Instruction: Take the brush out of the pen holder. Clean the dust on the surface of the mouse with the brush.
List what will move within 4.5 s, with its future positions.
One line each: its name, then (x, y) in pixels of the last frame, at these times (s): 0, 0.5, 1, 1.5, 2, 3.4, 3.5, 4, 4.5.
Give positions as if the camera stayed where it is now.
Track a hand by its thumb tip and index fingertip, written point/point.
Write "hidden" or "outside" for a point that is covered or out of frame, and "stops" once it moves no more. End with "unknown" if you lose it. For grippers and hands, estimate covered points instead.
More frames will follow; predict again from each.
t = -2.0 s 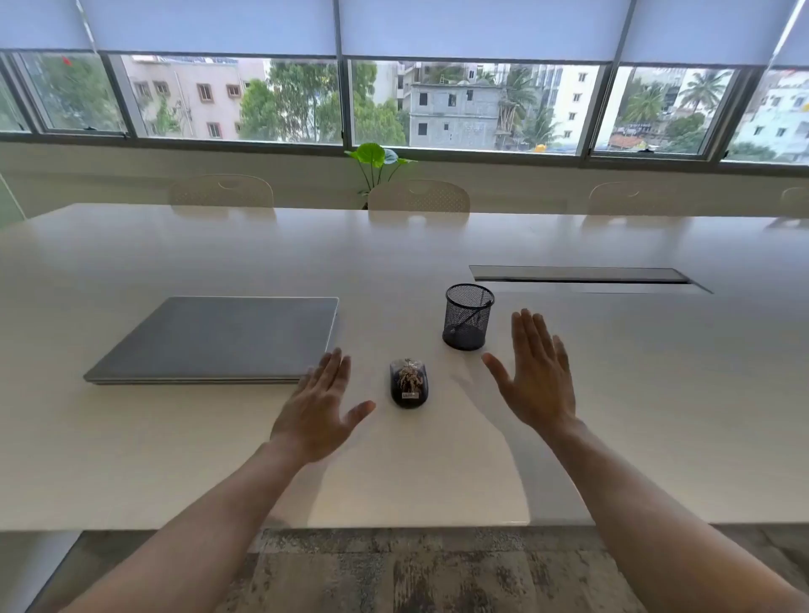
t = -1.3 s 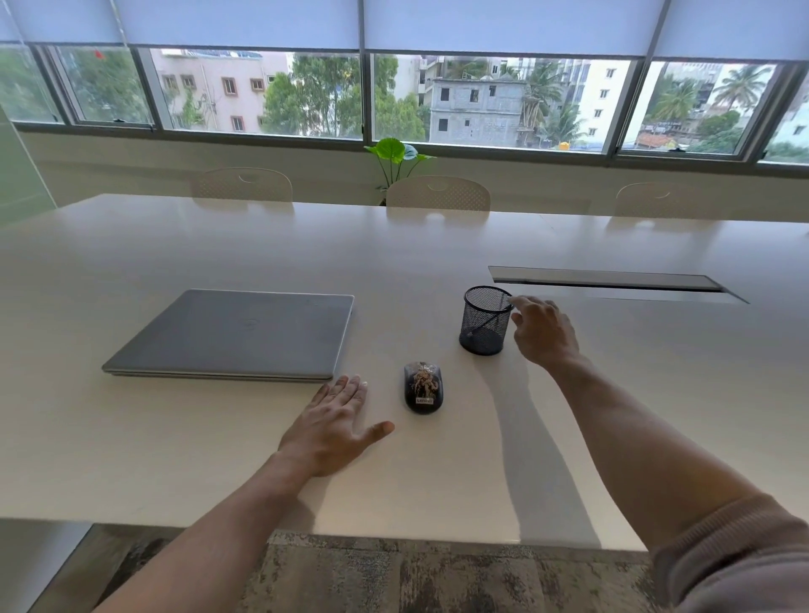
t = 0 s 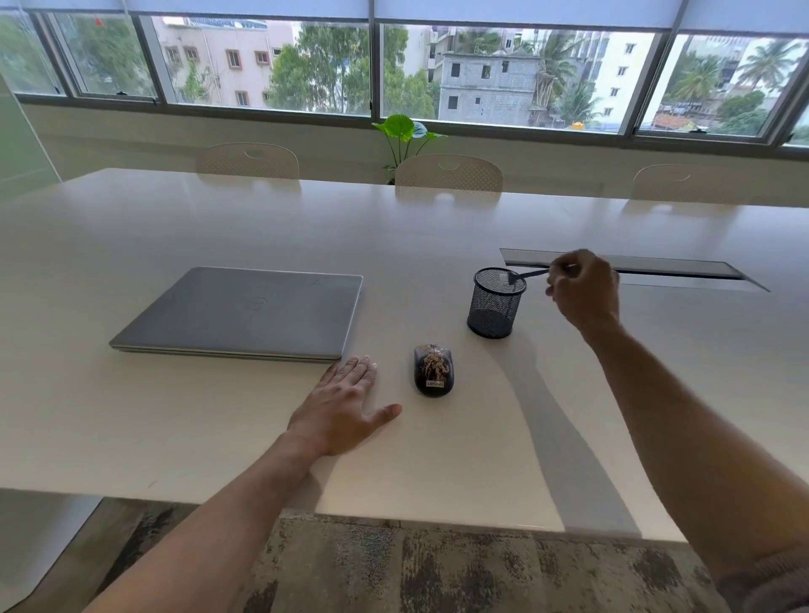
small blue brush with white bristles: (536, 273) (520, 349) (516, 404) (524, 420) (528, 423) (523, 544) (526, 554) outside (554, 602)
dusty black computer mouse: (434, 369) (434, 369) (434, 369) (434, 368) (438, 373) (434, 611) outside outside outside
left hand: (397, 404)/(371, 354) (407, 414)/(378, 353) (445, 409)/(421, 329) (443, 406)/(429, 330) (445, 414)/(433, 334) outside/(430, 525) outside/(430, 536) outside/(449, 575) outside/(458, 581)
right hand: (557, 270)/(550, 269) (555, 342)/(552, 354) (538, 404)/(547, 415) (549, 419)/(556, 431) (555, 423)/(562, 434) (555, 535)/(548, 529) (559, 553)/(548, 544) (564, 578)/(547, 577) (573, 564)/(560, 565)

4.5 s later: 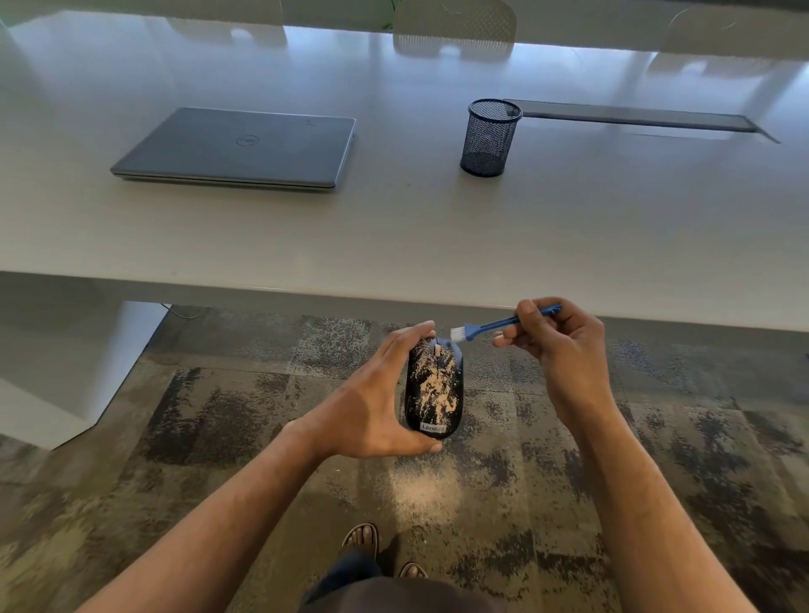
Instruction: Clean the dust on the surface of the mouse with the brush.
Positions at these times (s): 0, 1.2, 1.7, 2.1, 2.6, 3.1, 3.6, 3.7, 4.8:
small blue brush with white bristles: (503, 322) (506, 331) (522, 335) (528, 326) (522, 317) (524, 321) (510, 317) (521, 320) (498, 326)
dusty black computer mouse: (434, 387) (442, 386) (450, 387) (461, 375) (460, 364) (452, 370) (447, 374) (444, 375) (434, 378)
left hand: (441, 451)/(431, 328) (453, 448)/(439, 329) (464, 449)/(445, 331) (471, 436)/(457, 318) (470, 424)/(461, 308) (462, 431)/(456, 308) (455, 436)/(448, 314) (453, 436)/(443, 315) (441, 439)/(433, 321)
right hand: (524, 305)/(514, 311) (527, 312)/(517, 320) (541, 316)/(533, 325) (547, 310)/(538, 318) (545, 299)/(537, 308) (544, 301)/(536, 310) (533, 299)/(523, 308) (542, 300)/(534, 309) (519, 312)/(510, 320)

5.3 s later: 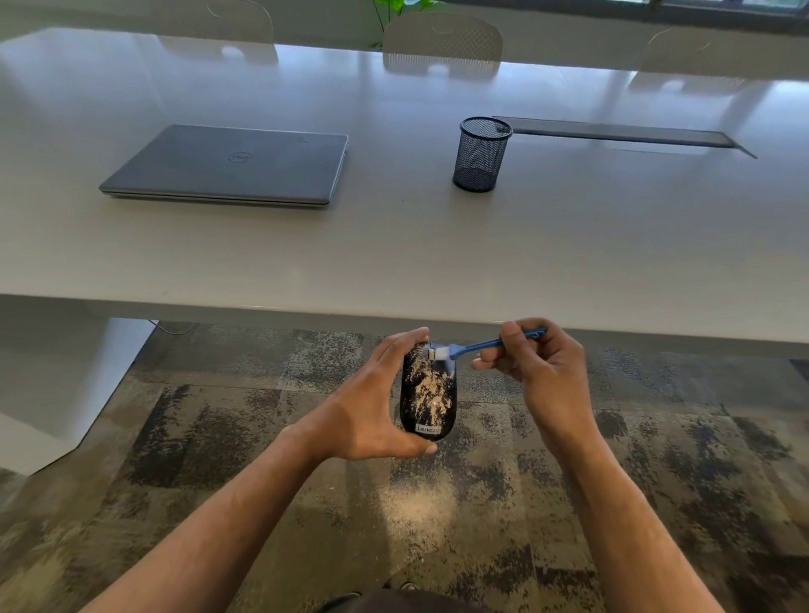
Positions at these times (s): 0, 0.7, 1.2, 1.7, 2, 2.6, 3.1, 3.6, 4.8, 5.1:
small blue brush with white bristles: (488, 344) (506, 363) (515, 359) (511, 349) (507, 356) (491, 351) (495, 351) (502, 363) (493, 372) (504, 368)
right hand: (511, 327)/(503, 335) (529, 340)/(520, 351) (541, 342)/(529, 350) (528, 332)/(519, 341) (526, 337)/(520, 346) (513, 336)/(504, 341) (520, 335)/(511, 343) (526, 349)/(518, 354) (517, 359)/(507, 364) (526, 354)/(516, 359)

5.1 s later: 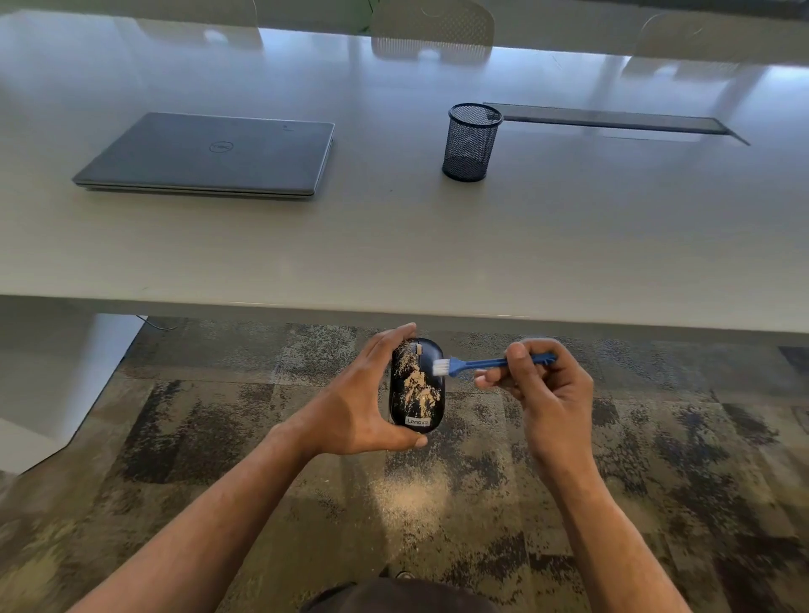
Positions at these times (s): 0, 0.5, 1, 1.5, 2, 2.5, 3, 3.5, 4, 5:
small blue brush with white bristles: (492, 363) (486, 372) (490, 381) (495, 391) (501, 398) (508, 404) (489, 414) (488, 422) (493, 425) (487, 358)
right hand: (514, 348)/(503, 354) (510, 357)/(501, 362) (516, 369)/(506, 375) (516, 376)/(509, 381) (526, 381)/(519, 386) (531, 393)/(524, 397) (497, 406)/(495, 403) (499, 416)/(497, 415) (501, 417)/(498, 418) (507, 345)/(500, 351)

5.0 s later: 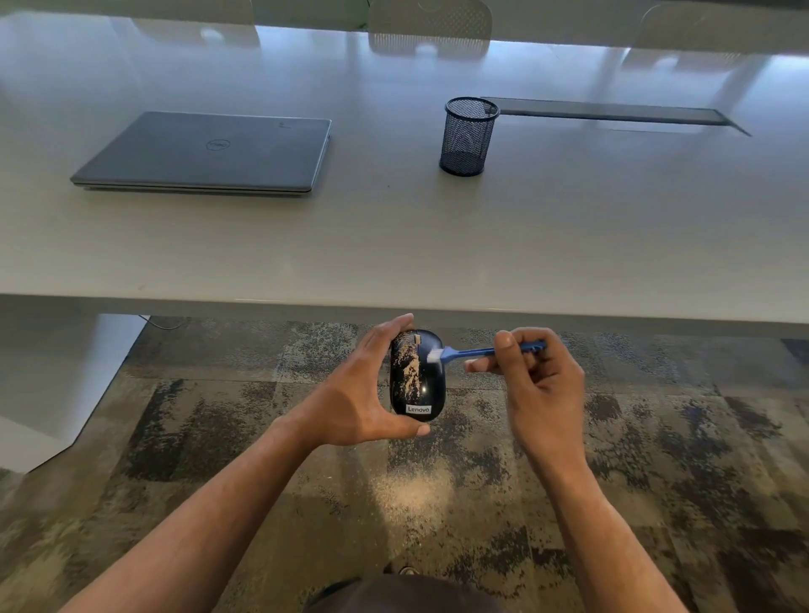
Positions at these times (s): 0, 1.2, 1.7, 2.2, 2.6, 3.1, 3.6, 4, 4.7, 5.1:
small blue brush with white bristles: (484, 351) (471, 417) (490, 400) (492, 349) (483, 377) (501, 391) (504, 390) (491, 412) (466, 418) (479, 417)
dusty black computer mouse: (417, 374) (412, 373) (406, 379) (411, 390) (411, 388) (417, 394) (416, 389) stops
left hand: (429, 432)/(412, 317) (423, 432)/(409, 317) (414, 439)/(399, 323) (422, 451)/(406, 330) (422, 451)/(406, 330) (430, 454)/(411, 333) (430, 450)/(411, 331) stops
right hand: (503, 338)/(497, 344) (493, 401)/(489, 402) (510, 387)/(505, 389) (513, 339)/(506, 342) (503, 363)/(498, 368) (522, 371)/(516, 376) (522, 374)/(518, 379) (512, 393)/(508, 405) (484, 409)/(480, 410) (493, 404)/(492, 407)

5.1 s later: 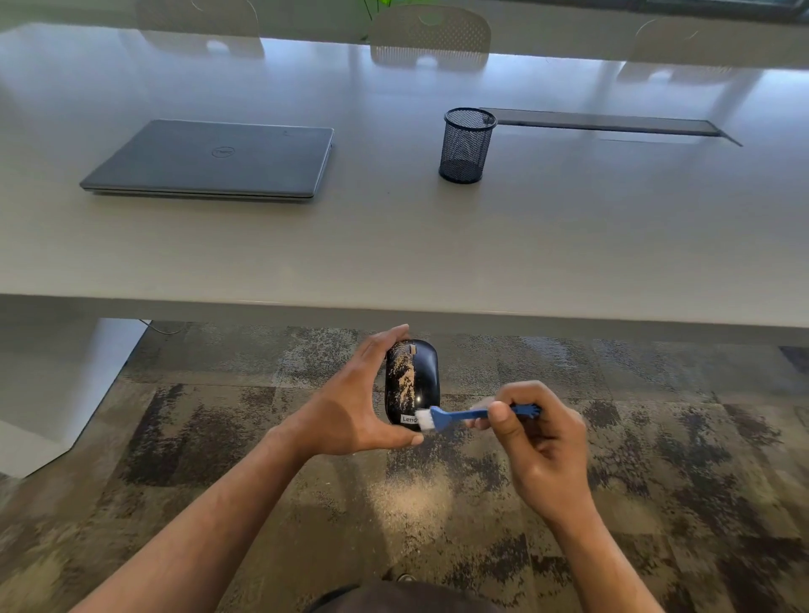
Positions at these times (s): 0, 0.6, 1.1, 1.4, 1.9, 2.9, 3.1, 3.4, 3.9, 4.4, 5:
small blue brush with white bristles: (475, 413) (485, 427) (499, 424) (490, 414) (496, 361) (462, 331) (473, 330) (491, 338) (481, 371) (484, 431) (495, 399)
dusty black computer mouse: (412, 384) (415, 390) (418, 391) (423, 387) (426, 398) (410, 401) (411, 401) (413, 404) (417, 397) (412, 385) (411, 385)
left hand: (424, 443)/(409, 328) (426, 449)/(412, 333) (429, 449)/(415, 336) (433, 447)/(419, 332) (437, 459)/(425, 338) (417, 464)/(409, 342) (417, 464)/(409, 341) (419, 466)/(411, 343) (425, 458)/(414, 342) (423, 443)/(410, 334) (423, 443)/(409, 333)
right hand: (488, 401)/(488, 403) (496, 419)/(493, 421) (509, 419)/(507, 418) (504, 410)/(501, 406) (509, 348)/(508, 349) (481, 313)/(477, 319) (491, 317)/(486, 322) (508, 323)/(505, 329) (502, 356)/(496, 362) (492, 410)/(492, 420) (505, 380)/(505, 389)

